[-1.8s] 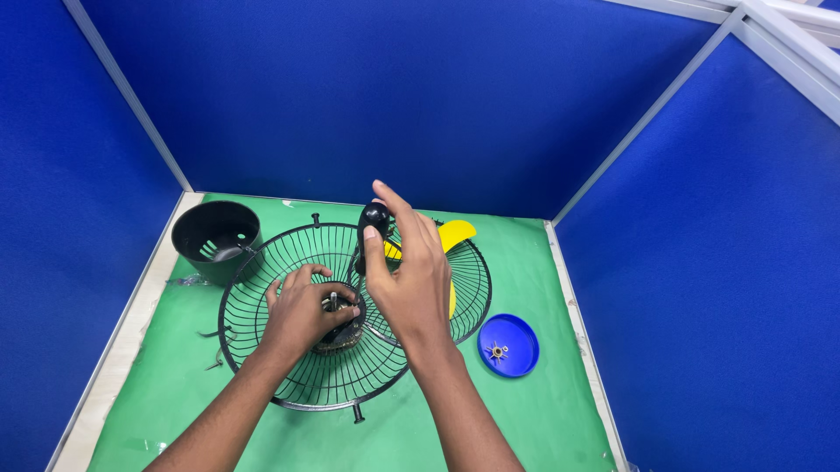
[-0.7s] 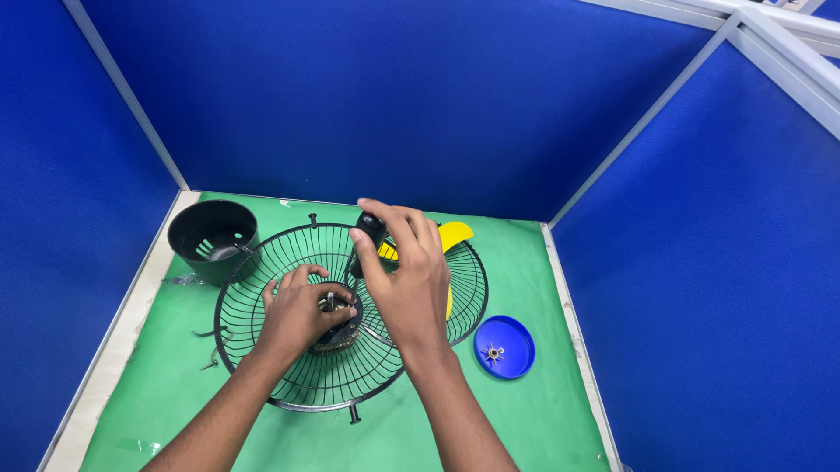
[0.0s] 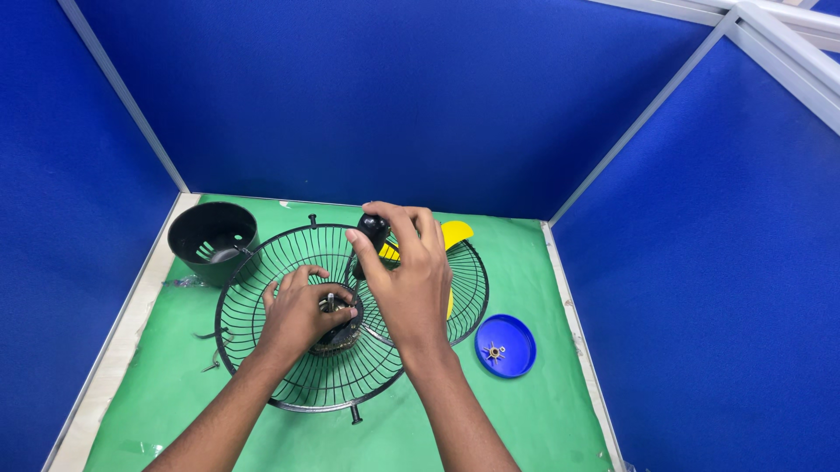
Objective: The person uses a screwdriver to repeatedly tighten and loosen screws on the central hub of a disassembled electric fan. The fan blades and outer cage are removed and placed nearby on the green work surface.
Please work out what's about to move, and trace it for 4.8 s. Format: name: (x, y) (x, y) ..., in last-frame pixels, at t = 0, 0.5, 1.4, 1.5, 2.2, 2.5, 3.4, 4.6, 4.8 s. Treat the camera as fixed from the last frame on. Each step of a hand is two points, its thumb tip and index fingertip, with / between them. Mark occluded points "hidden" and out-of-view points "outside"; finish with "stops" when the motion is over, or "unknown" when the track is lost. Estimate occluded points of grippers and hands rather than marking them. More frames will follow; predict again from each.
black-handled screwdriver: (366, 246) (369, 248) (361, 251) (363, 250) (364, 250) (363, 249) (363, 251) (379, 251) (407, 253)
right hand: (357, 238)/(371, 212) (375, 229)/(381, 197) (357, 240)/(365, 211) (356, 241)/(364, 213) (357, 242)/(365, 211) (360, 235)/(367, 197) (357, 239)/(365, 204) (386, 229)/(383, 197) (420, 216)/(405, 196)

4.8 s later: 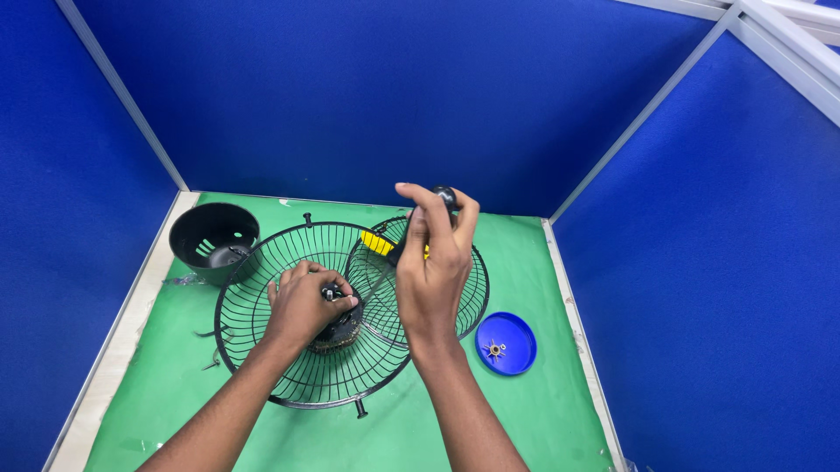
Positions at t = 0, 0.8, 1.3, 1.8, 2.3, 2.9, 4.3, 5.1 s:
black-handled screwdriver: (406, 244) (380, 271) (378, 271) (497, 254) (510, 335) (506, 337) (397, 252) (380, 257)
small metal screw: (357, 303) (355, 286) (359, 290) hidden hidden hidden hidden hidden
left hand: (355, 307)/(345, 297) (355, 288)/(350, 288) (353, 290)/(351, 290) (356, 311)/(352, 293) (351, 316)/(352, 294) (345, 324)/(333, 270) (333, 312)/(331, 298) (336, 308)/(333, 299)
right hand: (418, 207)/(403, 186) (355, 306)/(364, 287) (357, 296)/(365, 286) (480, 249)/(487, 251) (494, 333)/(503, 332) (489, 334)/(503, 332) (406, 228)/(431, 213) (366, 249)/(388, 236)

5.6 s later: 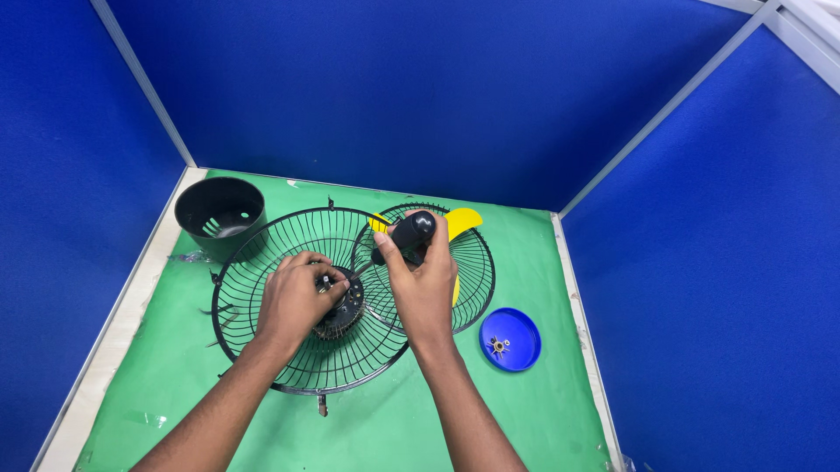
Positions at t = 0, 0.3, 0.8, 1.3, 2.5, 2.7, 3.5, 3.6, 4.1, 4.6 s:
black-handled screwdriver: (395, 245) (395, 245) (394, 242) (393, 242) (391, 239) (389, 240) (376, 231) (372, 231) (378, 234) (380, 242)
left hand: (343, 289)/(337, 284) (345, 289)/(340, 279) (350, 293)/(343, 280) (351, 295)/(345, 280) (350, 295)/(347, 283) (351, 295)/(347, 283) (353, 297)/(348, 284) (354, 297)/(345, 280) (359, 296)/(346, 266) (357, 295)/(343, 265)
right hand: (380, 236)/(404, 223) (382, 234)/(406, 220) (377, 234)/(403, 221) (377, 231)/(403, 218) (369, 233)/(398, 219) (365, 235)/(397, 218) (344, 234)/(388, 196) (339, 231)/(379, 188) (343, 223)/(381, 196) (350, 233)/(382, 204)

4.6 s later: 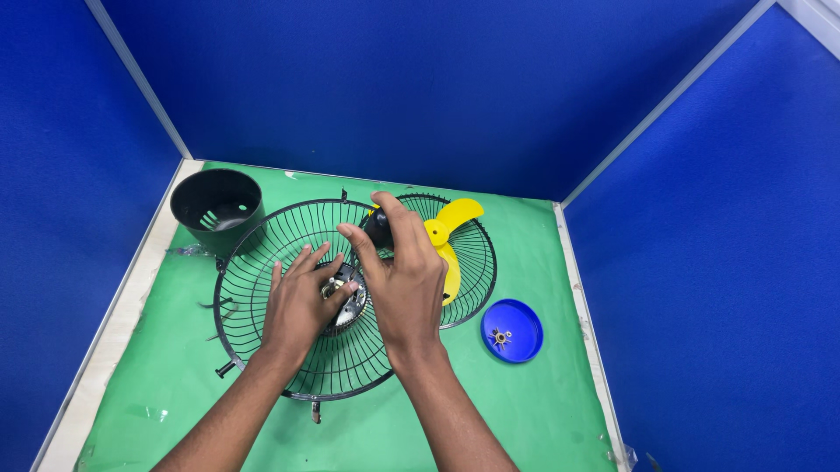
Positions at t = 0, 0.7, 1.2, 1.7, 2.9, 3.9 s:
black-handled screwdriver: (375, 236) (378, 235) (377, 235) (375, 236) (373, 233) (357, 233)
right hand: (345, 227)/(377, 197) (349, 226)/(381, 196) (346, 227)/(380, 197) (345, 227)/(376, 198) (370, 211)/(385, 181) (350, 214)/(351, 180)

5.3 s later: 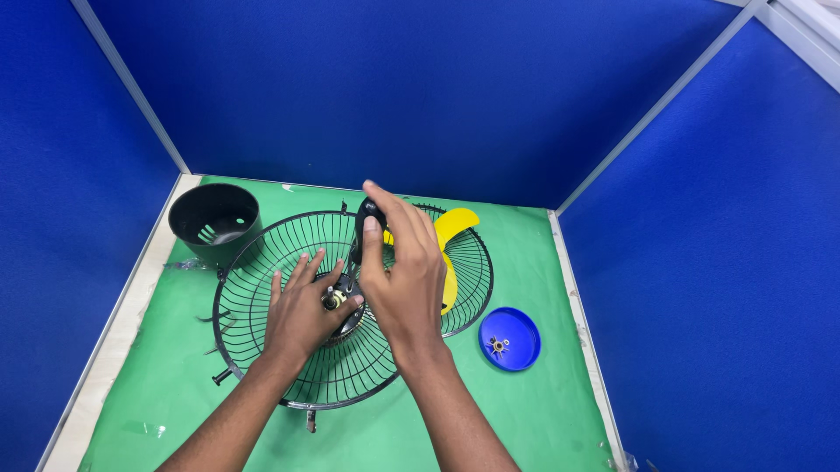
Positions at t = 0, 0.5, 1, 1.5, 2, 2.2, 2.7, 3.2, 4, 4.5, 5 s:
right hand: (368, 217)/(368, 185) (354, 219)/(361, 193) (351, 223)/(360, 201) (365, 219)/(373, 181) (364, 213)/(372, 178) (353, 224)/(365, 198) (361, 212)/(366, 180) (354, 219)/(364, 189) (352, 219)/(366, 191) (356, 221)/(367, 198) (365, 214)/(377, 181)

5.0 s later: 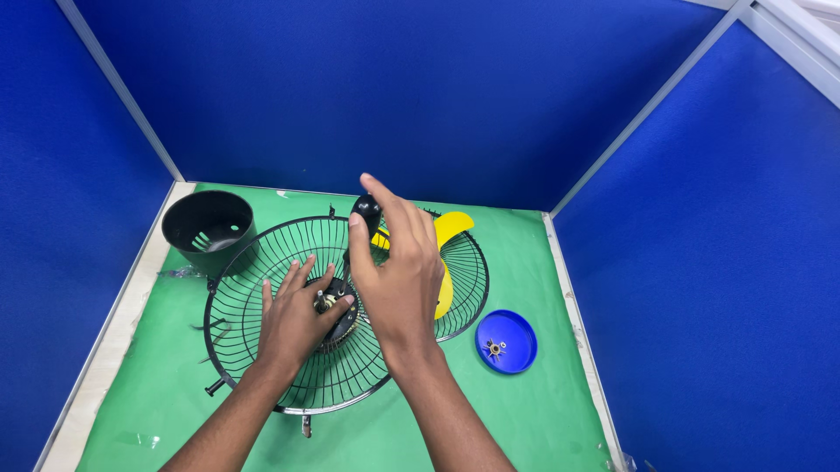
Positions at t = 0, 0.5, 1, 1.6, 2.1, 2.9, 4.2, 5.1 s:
black-handled screwdriver: (357, 235) (355, 236) (350, 241) (354, 235) (351, 236) (349, 237) (355, 235) (406, 250)
left hand: (351, 304)/(332, 272) (351, 304)/(331, 271) (350, 302)/(332, 270) (349, 302)/(332, 293) stops
right hand: (355, 222)/(366, 189) (349, 220)/(363, 185) (341, 227)/(354, 205) (351, 223)/(358, 193) (342, 227)/(353, 198) (339, 227)/(348, 201) (347, 226)/(361, 191) (444, 201)/(432, 182)

